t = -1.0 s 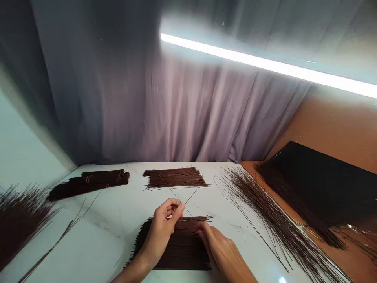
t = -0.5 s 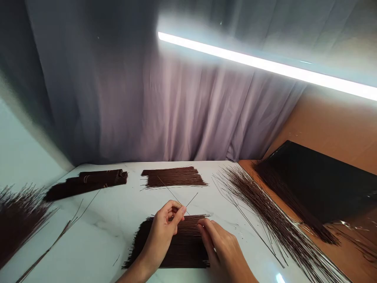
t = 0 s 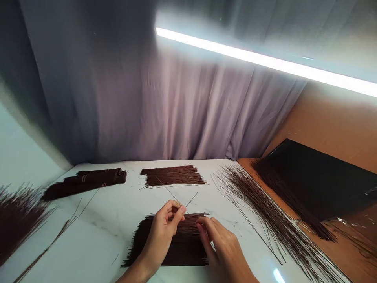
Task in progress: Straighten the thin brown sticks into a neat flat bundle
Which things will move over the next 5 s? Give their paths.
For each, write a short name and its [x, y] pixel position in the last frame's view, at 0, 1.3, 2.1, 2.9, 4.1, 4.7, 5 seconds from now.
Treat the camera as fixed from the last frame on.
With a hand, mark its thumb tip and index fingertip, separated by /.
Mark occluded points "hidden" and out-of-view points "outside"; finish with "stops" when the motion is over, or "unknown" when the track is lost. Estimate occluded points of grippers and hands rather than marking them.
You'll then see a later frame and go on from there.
thin brown stick: [187, 204] [187, 217] [187, 221] [188, 213] [185, 205] [199, 204] [200, 202]
thin brown stick: [176, 199] [181, 208] [180, 211] [169, 200] [196, 208] [197, 225] [201, 226]
left hand: [186, 205]/[184, 216] [192, 217]/[187, 232] [190, 219]/[186, 236] [187, 213]/[182, 226] [185, 207]/[180, 217] [201, 200]/[201, 208] [201, 202]/[199, 208]
right hand: [202, 227]/[198, 230] [206, 234]/[204, 246] [208, 231]/[211, 245] [219, 201]/[218, 206] [227, 205]/[219, 204] [197, 225]/[195, 232] [201, 231]/[201, 242]

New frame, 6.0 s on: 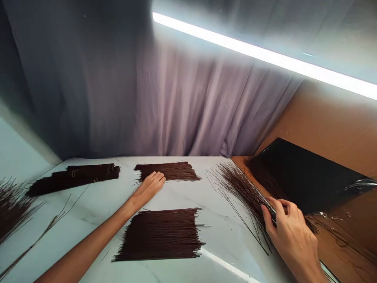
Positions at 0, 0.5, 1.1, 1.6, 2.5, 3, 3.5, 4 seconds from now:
thin brown stick: hidden hidden hidden [209, 196] [189, 193] [185, 205] [178, 200] [179, 201]
left hand: [164, 181]/[164, 187] [161, 191]/[164, 198] [169, 235]/[168, 240] [169, 221]/[168, 230] [174, 208]/[174, 216] [186, 202]/[184, 213] [186, 201]/[185, 212] [187, 202]/[187, 215]
right hand: [264, 206]/[266, 200] [200, 206]/[194, 191] [214, 205]/[210, 201] [216, 206]/[211, 210] [209, 216]/[200, 214] [199, 226]/[191, 220] [199, 225]/[192, 222] [199, 226]/[190, 219]

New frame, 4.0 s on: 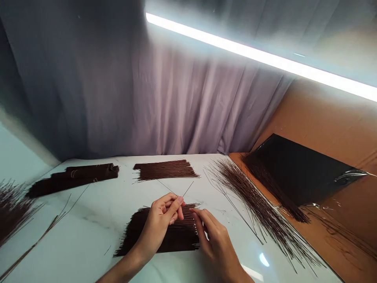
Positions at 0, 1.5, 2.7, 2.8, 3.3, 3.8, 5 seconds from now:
thin brown stick: [183, 197] [191, 232] [190, 214] [189, 214] [182, 218] hidden [180, 205]
thin brown stick: [177, 197] [183, 212] [174, 206] [173, 205] [165, 208] [168, 207] [201, 210]
left hand: [184, 197]/[185, 209] [197, 234]/[191, 249] [185, 208]/[187, 232] [181, 204]/[187, 228] [185, 214]/[180, 224] [187, 213]/[179, 222] [180, 208]/[177, 218]
right hand: [197, 219]/[188, 213] [198, 217]/[199, 226] [206, 226]/[206, 236] [206, 227]/[207, 237] [211, 217]/[212, 226] [191, 195]/[171, 186] [213, 195]/[208, 195]

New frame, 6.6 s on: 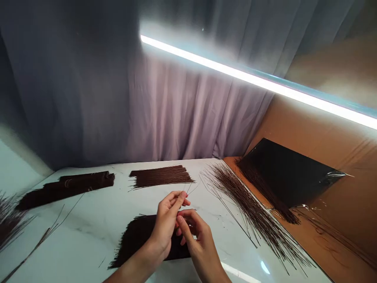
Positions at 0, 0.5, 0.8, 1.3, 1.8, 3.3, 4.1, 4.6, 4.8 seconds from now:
thin brown stick: [183, 208] [254, 195] hidden hidden hidden hidden hidden hidden hidden
left hand: [187, 192]/[186, 200] [166, 178]/[166, 177] [166, 180]/[166, 174] [159, 185]/[164, 190] [169, 209]/[172, 207] [171, 201]/[170, 213] [170, 201]/[173, 216] stops
right hand: [177, 218]/[175, 221] [254, 194]/[253, 197] [252, 195]/[254, 196] [194, 218]/[190, 216] [202, 213]/[197, 216] [189, 228]/[184, 226] stops

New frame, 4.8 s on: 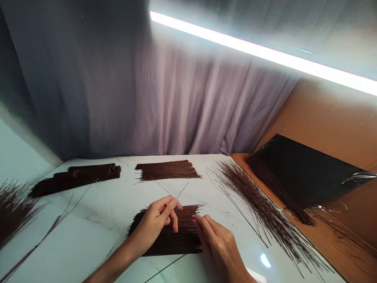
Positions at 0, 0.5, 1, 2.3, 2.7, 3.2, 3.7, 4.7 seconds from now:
thin brown stick: [177, 197] [177, 197] [178, 199] [181, 226] [180, 216] stops
thin brown stick: [173, 198] [174, 198] [174, 200] [173, 205] [173, 204] [172, 202] [171, 206] [170, 205]
left hand: [179, 198]/[182, 212] [180, 198]/[180, 213] [179, 200]/[178, 217] [187, 224]/[180, 245] [186, 216]/[180, 236] [184, 212]/[179, 233] [180, 213]/[180, 246] [182, 214]/[181, 238]
right hand: [199, 223]/[193, 220] [198, 222]/[192, 220] [199, 222]/[193, 222] [197, 213]/[197, 222] [201, 239]/[197, 250] [197, 231]/[198, 243] [201, 219]/[204, 230] [205, 227]/[204, 236]

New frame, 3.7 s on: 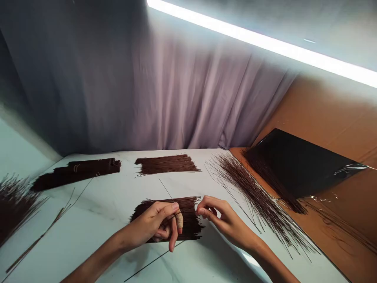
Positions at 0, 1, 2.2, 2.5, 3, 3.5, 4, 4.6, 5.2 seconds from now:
thin brown stick: [178, 207] [177, 206] hidden hidden [182, 200] [183, 200] [190, 200] [179, 197] [258, 200]
thin brown stick: [171, 197] [170, 197] [173, 202] [183, 201] [198, 199] [178, 221] [189, 218] [176, 226] hidden
thin brown stick: [155, 260] [155, 260] [155, 260] [155, 260] [155, 260] [155, 260] [155, 260] [155, 260] [172, 248]
left hand: [179, 203]/[179, 233] [181, 205]/[180, 226] [185, 212]/[179, 226] [184, 210]/[180, 223] [184, 206]/[180, 220] [190, 204]/[189, 219] [195, 212]/[195, 228] [183, 196]/[191, 202] [168, 255]/[172, 260]
right hand: [200, 209]/[202, 219] [203, 217]/[202, 224] [180, 190]/[174, 187] [195, 198]/[194, 200] [208, 206]/[205, 210] [205, 195]/[199, 192] [204, 193]/[199, 194] [172, 230]/[175, 232] [256, 201]/[258, 200]

